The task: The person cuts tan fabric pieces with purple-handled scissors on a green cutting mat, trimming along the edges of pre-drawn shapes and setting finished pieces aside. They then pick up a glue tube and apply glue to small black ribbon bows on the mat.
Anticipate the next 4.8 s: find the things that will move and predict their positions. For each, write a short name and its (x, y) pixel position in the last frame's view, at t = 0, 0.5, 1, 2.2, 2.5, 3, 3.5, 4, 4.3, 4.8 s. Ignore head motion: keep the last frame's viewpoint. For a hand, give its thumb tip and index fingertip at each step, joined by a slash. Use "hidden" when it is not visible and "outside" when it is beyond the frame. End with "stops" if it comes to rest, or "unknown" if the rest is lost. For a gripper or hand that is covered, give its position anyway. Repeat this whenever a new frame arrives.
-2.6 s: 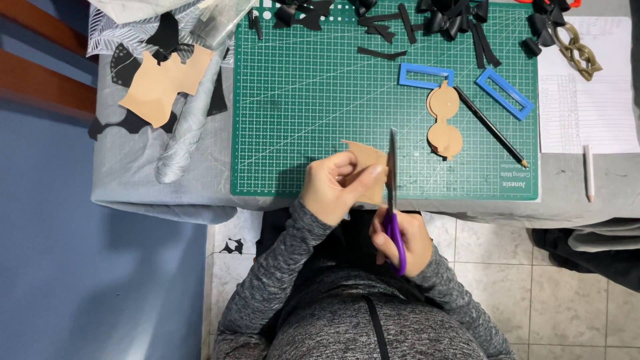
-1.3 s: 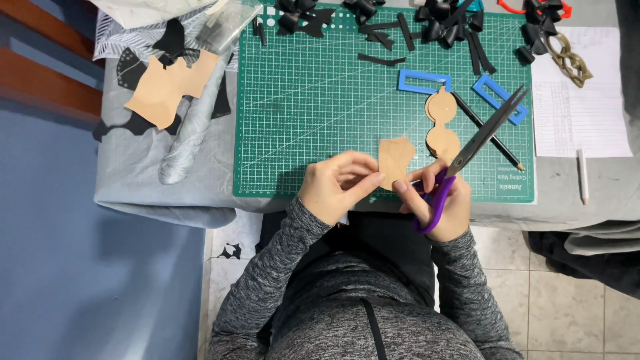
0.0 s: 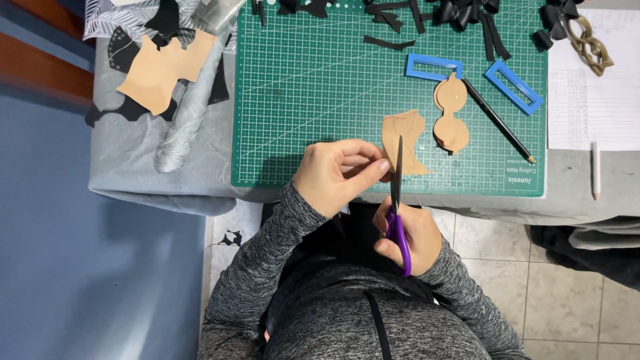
purple-handled scissors: (396, 208) (399, 210) (401, 211) (401, 205) (402, 204) (402, 203) (404, 201) stops
tan fabric piece with drawn outlines: (403, 143) (407, 145) (410, 146) (410, 153) (412, 156) (413, 156) (416, 162) (413, 159) (410, 159) (409, 164)
left hand: (385, 162)/(383, 163) (388, 167)/(387, 167) (389, 163)/(387, 162) (387, 152)/(386, 150) (388, 154)/(387, 152) (389, 155)/(387, 155) (391, 152)/(391, 151) (391, 153)/(392, 153) (388, 145)/(388, 145) (390, 150)/(391, 150)
right hand: (368, 251)/(380, 232) (370, 251)/(385, 238) (370, 250)/(388, 239) (372, 247)/(390, 237) (369, 243)/(388, 233) (371, 239)/(390, 235) (370, 240)/(388, 228) (372, 235)/(391, 232) (370, 236)/(388, 234) (374, 231)/(389, 229)

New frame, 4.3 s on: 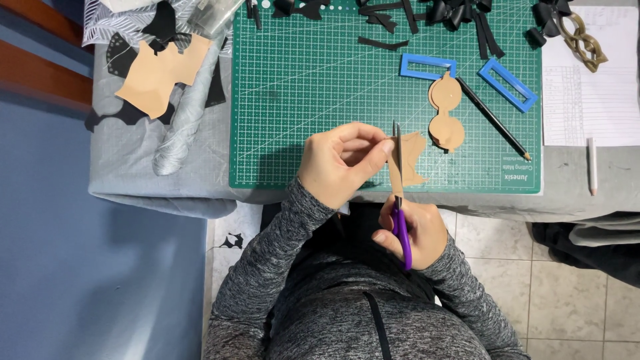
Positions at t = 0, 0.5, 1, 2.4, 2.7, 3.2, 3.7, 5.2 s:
purple-handled scissors: (399, 200) (402, 196) (389, 190) (413, 190) (377, 218) (376, 215) (370, 213) (462, 186)
tan fabric piece with drawn outlines: (407, 158) (406, 163) (393, 160) (383, 154) stops
left hand: (384, 145)/(385, 145) (387, 150)/(388, 149) (371, 142)/(372, 141) (370, 188)/(368, 186) (366, 185)/(362, 184) (367, 184)/(362, 184) (363, 179)/(359, 180) (383, 167)/(380, 163)
right hand: (369, 236)/(386, 233) (372, 231)/(388, 228) (369, 218)/(378, 221) (381, 222)/(389, 214) (353, 262)/(362, 237) (351, 256)/(364, 239) (347, 248)/(360, 243) (418, 191)/(422, 186)

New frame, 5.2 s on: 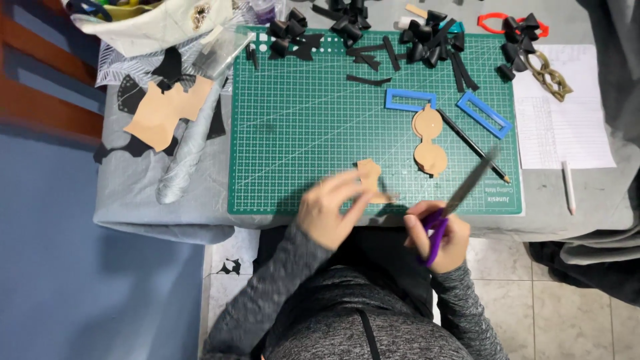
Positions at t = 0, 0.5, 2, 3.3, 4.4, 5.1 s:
purple-handled scissors: (448, 210) (482, 218) (453, 188) (391, 221) (392, 221) (395, 217)
tan fabric piece with drawn outlines: (371, 180) (371, 180) (371, 189) (366, 179) (364, 178) (369, 196)
left hand: (372, 194)/(369, 190) (403, 139)/(393, 121) (384, 206)/(379, 197) (380, 189)/(371, 192) (379, 182)/(376, 183) (388, 191)/(388, 190)
right hand: (407, 215)/(410, 210) (443, 216)/(447, 213) (404, 196)/(424, 200) (367, 267)/(377, 247) (366, 263)/(381, 252) (365, 253)/(372, 248)

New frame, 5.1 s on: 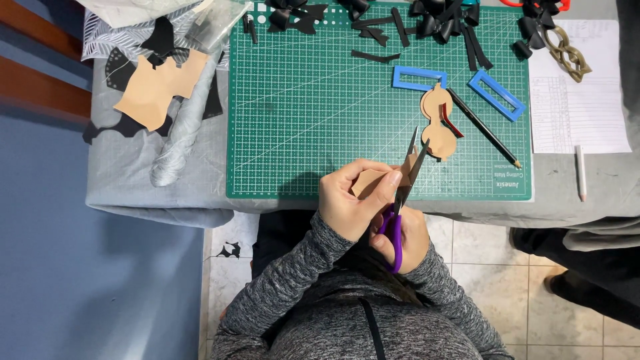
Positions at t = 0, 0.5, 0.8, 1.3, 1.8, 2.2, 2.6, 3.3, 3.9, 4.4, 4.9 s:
tan fabric piece with drawn outlines: (374, 181) (372, 180) (372, 178) (376, 144) (390, 145) (394, 146) (396, 147) (402, 149) (405, 151) stops
left hand: (395, 176)/(394, 175) (394, 175)/(390, 172) (400, 179)/(392, 173) (386, 164)/(385, 164) (385, 157)/(378, 161) (386, 158)/(381, 162) (384, 157)/(382, 161) (393, 166)/(388, 172) (393, 166)/(388, 173) (390, 169)/(387, 176) (388, 169)/(387, 177)
right hand: (368, 240)/(374, 234) (367, 239)/(380, 239) (369, 238)/(383, 239) (370, 235)/(381, 234) (388, 247)/(389, 233) (390, 249)/(392, 237) (389, 248)/(394, 239) (383, 253)/(389, 235) (386, 253)/(396, 242) (383, 258)/(393, 235) (386, 255)/(398, 239)

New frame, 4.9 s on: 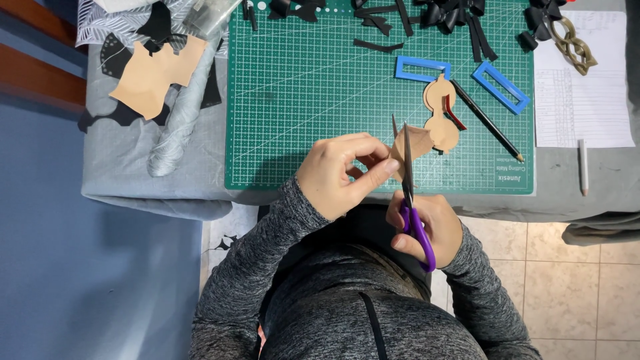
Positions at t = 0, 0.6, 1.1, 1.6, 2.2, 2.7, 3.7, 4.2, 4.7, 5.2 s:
tan fabric piece with drawn outlines: (410, 146) (411, 155) (409, 156) (411, 160) (408, 161) (410, 165) (404, 169) (404, 180) (397, 183) (384, 180)
left hand: (392, 161)/(390, 169) (393, 166)/(389, 172) (391, 157)/(388, 160) (395, 162)/(396, 168) (396, 162)/(394, 170) (404, 155)/(399, 156) (396, 155)/(397, 155) (400, 166)/(398, 170) (393, 169)/(391, 175) (387, 163)/(390, 168)
right hand: (387, 249)/(400, 233) (389, 249)/(404, 232) (383, 248)/(397, 232) (374, 244)/(385, 229) (374, 241)/(387, 230) (374, 239)/(383, 228) (378, 238)/(386, 232) (384, 243)/(389, 231) (386, 246)/(400, 242) (384, 239)/(401, 238)

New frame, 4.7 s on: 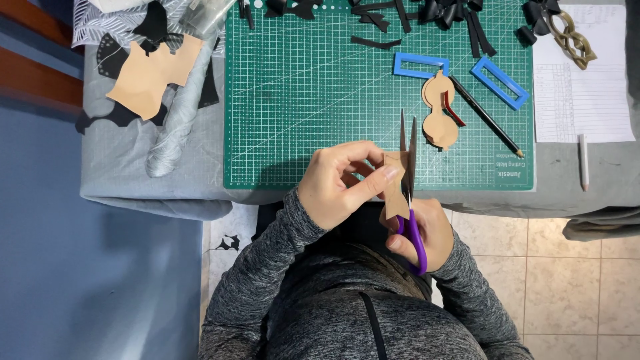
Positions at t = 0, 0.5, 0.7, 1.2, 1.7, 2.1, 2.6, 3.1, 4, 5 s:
purple-handled scissors: (409, 198) (409, 199) (408, 198) (410, 203) (418, 205) (421, 208) (420, 209) (412, 209) (398, 200) (410, 192)
tan fabric piece with drawn outlines: (395, 183) (383, 180) (390, 176) (372, 161) (370, 168) (368, 171) (367, 174) (373, 180) (375, 174) (362, 187)
left hand: (391, 169)/(390, 175) (385, 163)/(389, 168) (398, 177)/(394, 157) (383, 160)/(385, 159) (380, 168)/(380, 170) (379, 170)/(381, 172) (377, 172)/(380, 174) (387, 179)/(389, 181) (390, 170)/(391, 176) (349, 183)/(353, 180)
right hand: (385, 246)/(400, 242) (383, 239)/(400, 238) (381, 237)/(400, 236) (391, 255)/(402, 230) (408, 260)/(423, 240) (411, 263)/(429, 243) (411, 263)/(431, 246) (402, 263)/(412, 248) (368, 241)/(380, 239) (372, 205)/(392, 206)

